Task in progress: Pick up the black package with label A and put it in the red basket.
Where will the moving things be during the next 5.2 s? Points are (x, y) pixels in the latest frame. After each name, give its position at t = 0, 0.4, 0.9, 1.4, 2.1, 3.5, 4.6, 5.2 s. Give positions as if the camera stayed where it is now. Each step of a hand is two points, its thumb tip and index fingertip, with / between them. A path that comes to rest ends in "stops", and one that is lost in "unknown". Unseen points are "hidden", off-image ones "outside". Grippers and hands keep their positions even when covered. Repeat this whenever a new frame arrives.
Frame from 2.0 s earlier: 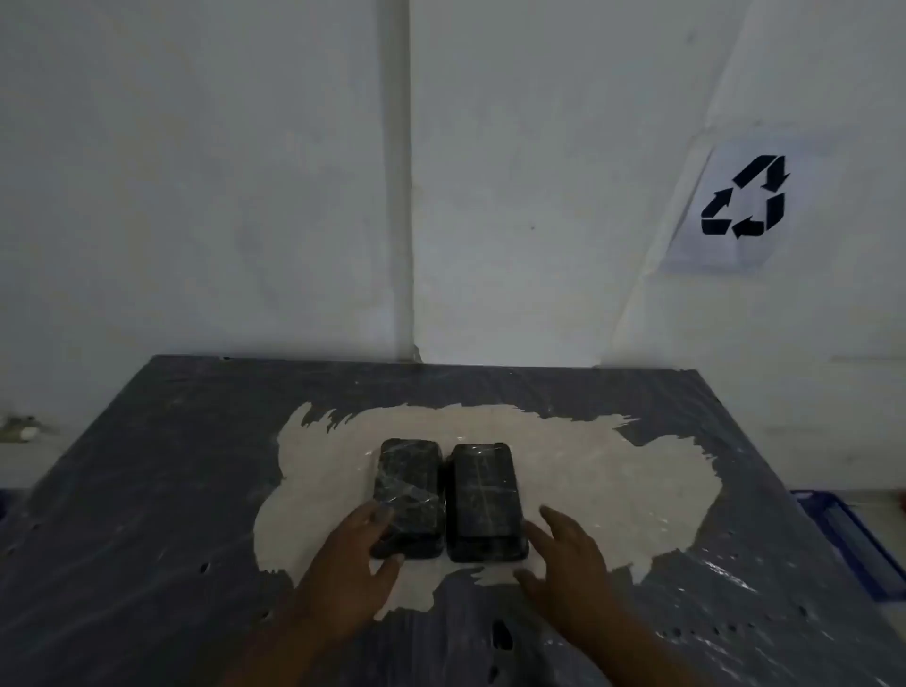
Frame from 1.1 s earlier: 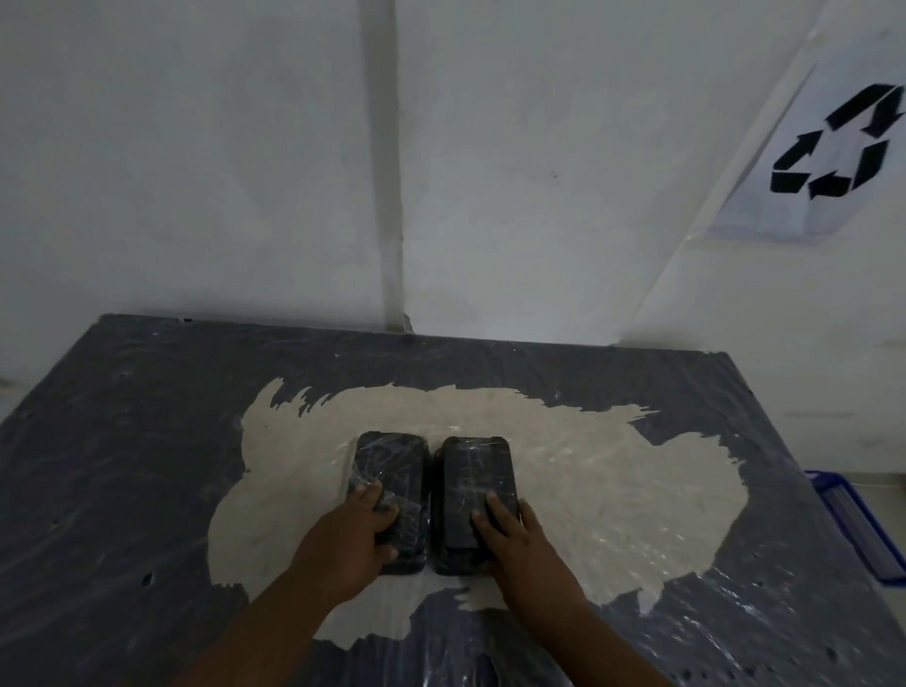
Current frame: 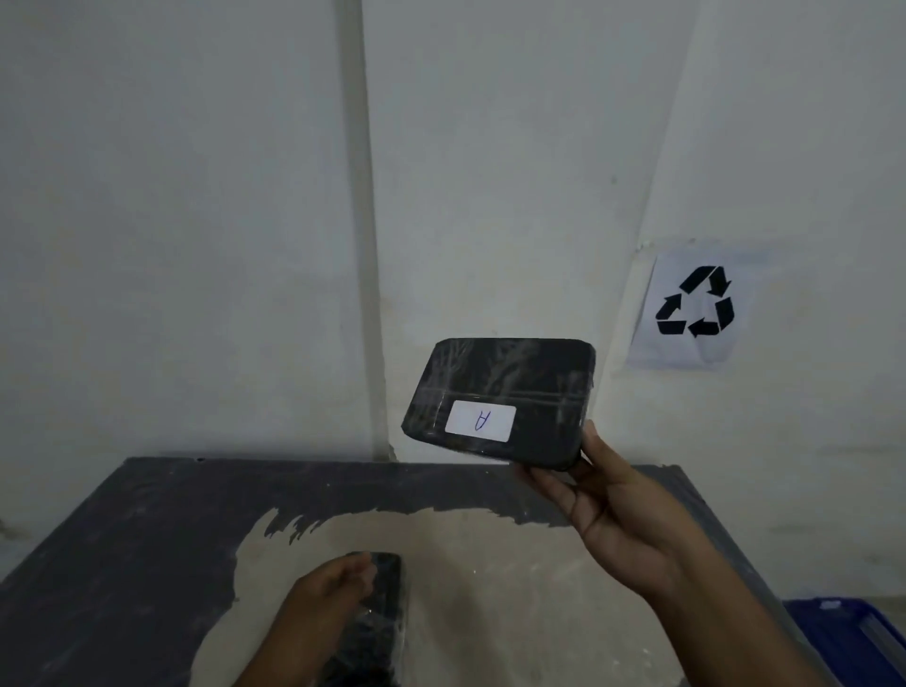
black plastic-wrapped package labeled A: (503, 401) (500, 408) (488, 431) (435, 456) (458, 429) outside hidden hidden
left hand: (372, 583)/(373, 568) (460, 472)/(474, 474) (444, 436)/(460, 440) (420, 388)/(437, 379) (375, 366)/(375, 349) outside outside outside
right hand: (577, 426)/(536, 420) (576, 445)/(529, 436) (579, 468)/(549, 468) (571, 432)/(574, 401) (510, 434)/(513, 395) unknown

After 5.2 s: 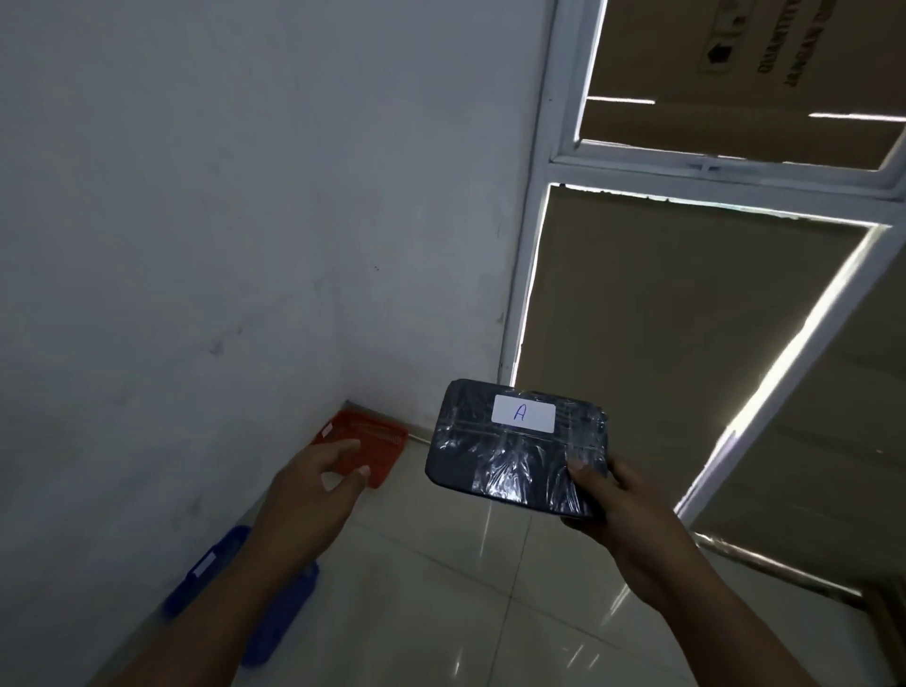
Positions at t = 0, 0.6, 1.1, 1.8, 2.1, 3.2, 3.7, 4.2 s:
black plastic-wrapped package labeled A: (518, 448) (473, 290) (431, 265) (355, 298) (344, 346) (339, 420) (347, 436) (348, 441)
left hand: (365, 465)/(359, 434) (394, 319)/(390, 307) (376, 298)/(365, 293) (315, 340)/(303, 340) (316, 384)/(302, 385) (342, 454)/(319, 450) (353, 468)/(332, 457) (352, 468)/(332, 456)
right hand: (571, 465)/(566, 444) (502, 304)/(497, 297) (450, 268)/(445, 265) (372, 295)/(368, 293) (357, 340)/(350, 339) (347, 413)/(342, 413) (352, 427)/(350, 426) (353, 430)/(350, 430)

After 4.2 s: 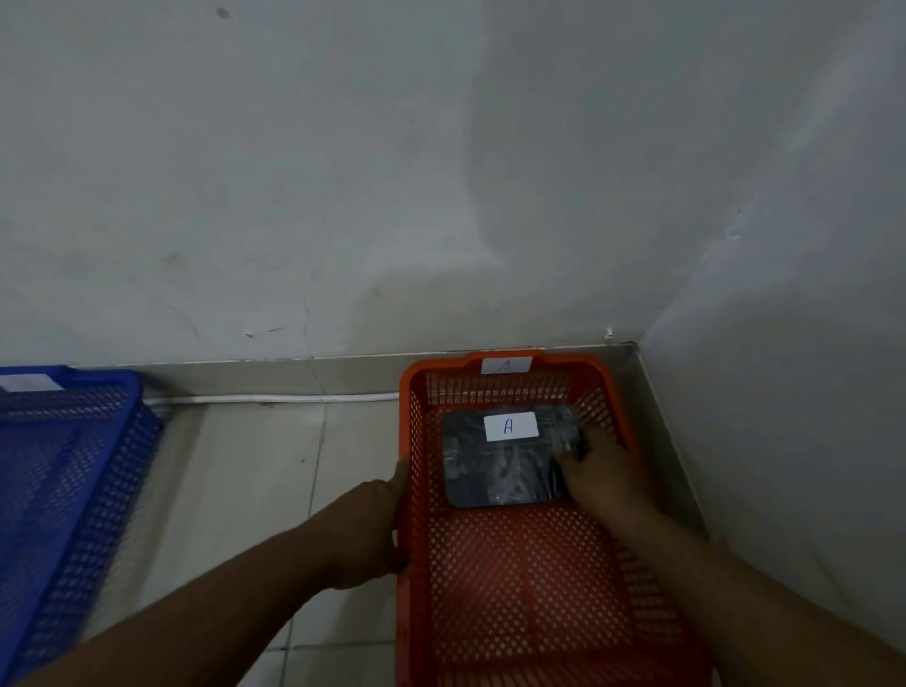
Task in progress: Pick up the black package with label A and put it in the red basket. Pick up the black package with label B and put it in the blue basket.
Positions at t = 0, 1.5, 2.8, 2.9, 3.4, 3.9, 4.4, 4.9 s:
black plastic-wrapped package labeled A: (511, 455) (507, 424) (523, 404) (523, 404) (523, 404) hidden hidden hidden
right hand: (561, 441)/(558, 426) (503, 466)/(509, 422) unknown

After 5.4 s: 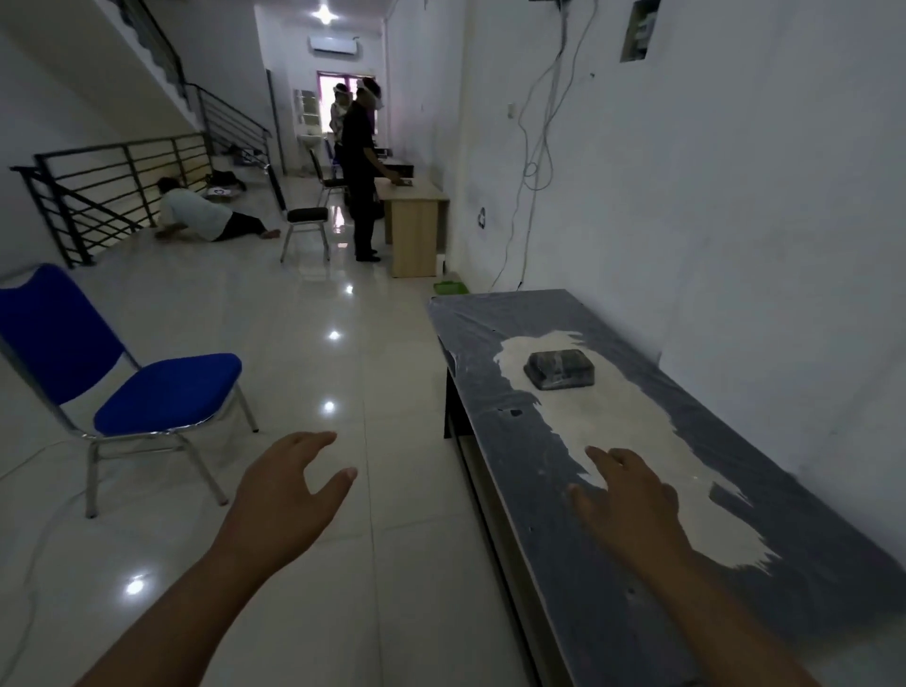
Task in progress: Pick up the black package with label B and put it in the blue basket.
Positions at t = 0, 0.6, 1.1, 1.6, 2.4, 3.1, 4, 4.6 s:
black plastic-wrapped package labeled B: (559, 370) (559, 370) (559, 370) (563, 365) (572, 330) (601, 282) (620, 277) (640, 295)
left hand: (353, 472)/(335, 429) (454, 335)/(457, 310) (532, 337)/(537, 322) (555, 363)/(563, 351) (572, 297)/(576, 319) (583, 259)/(602, 275) (594, 283)/(616, 265) (608, 257)/(629, 269)
right hand: (571, 483)/(587, 446) (576, 380)/(602, 372) (610, 362)/(634, 360) (593, 374)/(620, 381) (601, 365)/(631, 371) (607, 323)/(626, 331) (619, 273)/(613, 285) (637, 292)/(670, 283)

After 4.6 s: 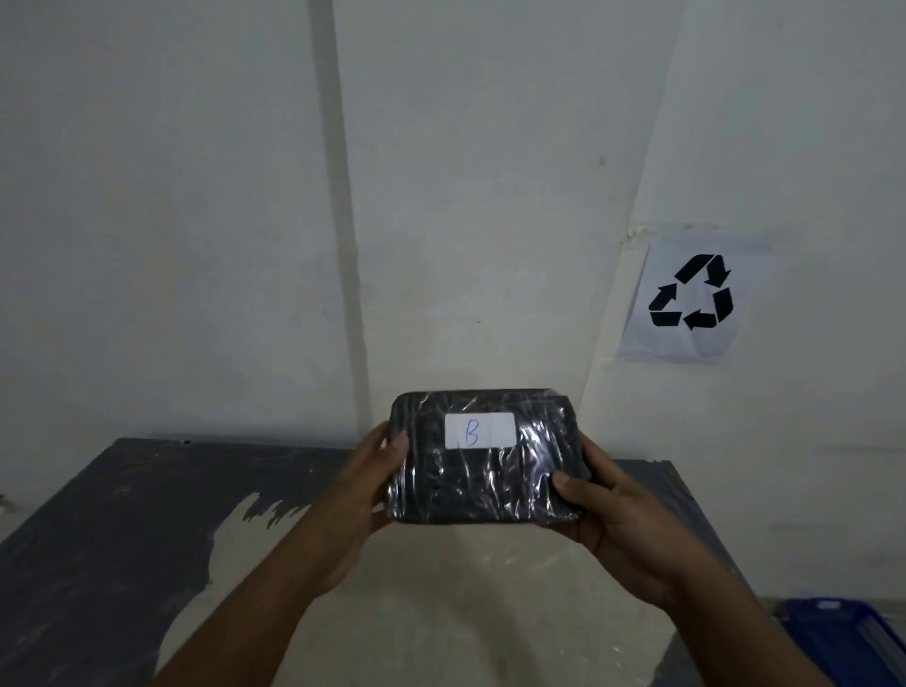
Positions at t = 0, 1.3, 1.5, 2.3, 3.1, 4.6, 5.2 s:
black plastic-wrapped package labeled B: (484, 456) (744, 640) outside outside outside outside outside
left hand: (410, 444)/(422, 426) (692, 548)/(706, 548) outside outside outside outside outside
right hand: (550, 483)/(541, 423) outside unknown

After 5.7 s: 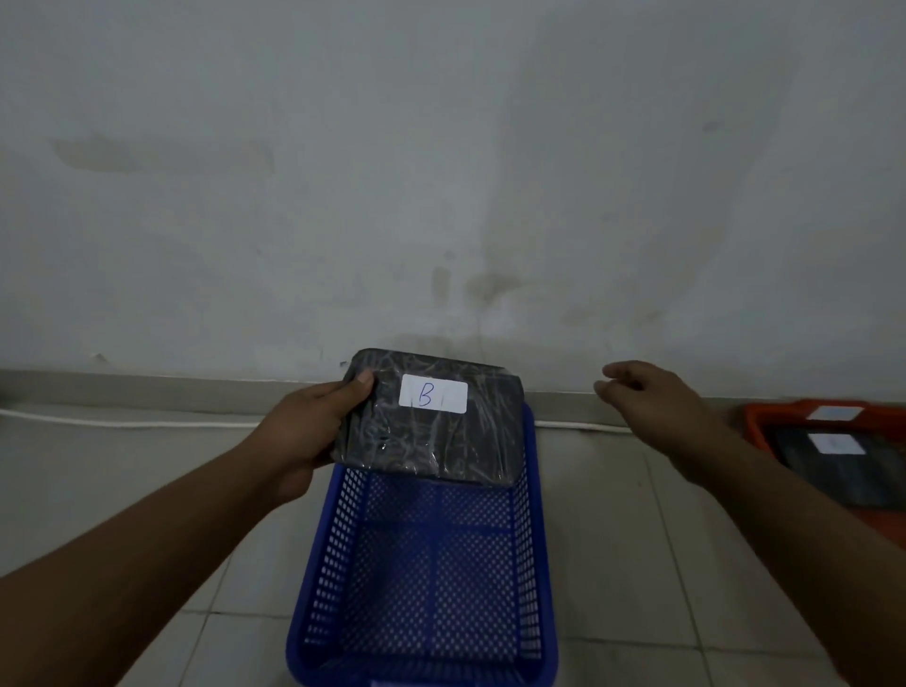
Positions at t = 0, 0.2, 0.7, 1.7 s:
black plastic-wrapped package labeled B: (430, 418) (431, 424) (435, 454) (440, 481)
left hand: (375, 369)/(384, 385) (378, 381)/(386, 398) (395, 416)/(391, 430) (424, 514)/(451, 475)
right hand: (596, 379)/(600, 363) (586, 410)/(590, 394) (561, 443)/(567, 424) (514, 494)/(529, 444)

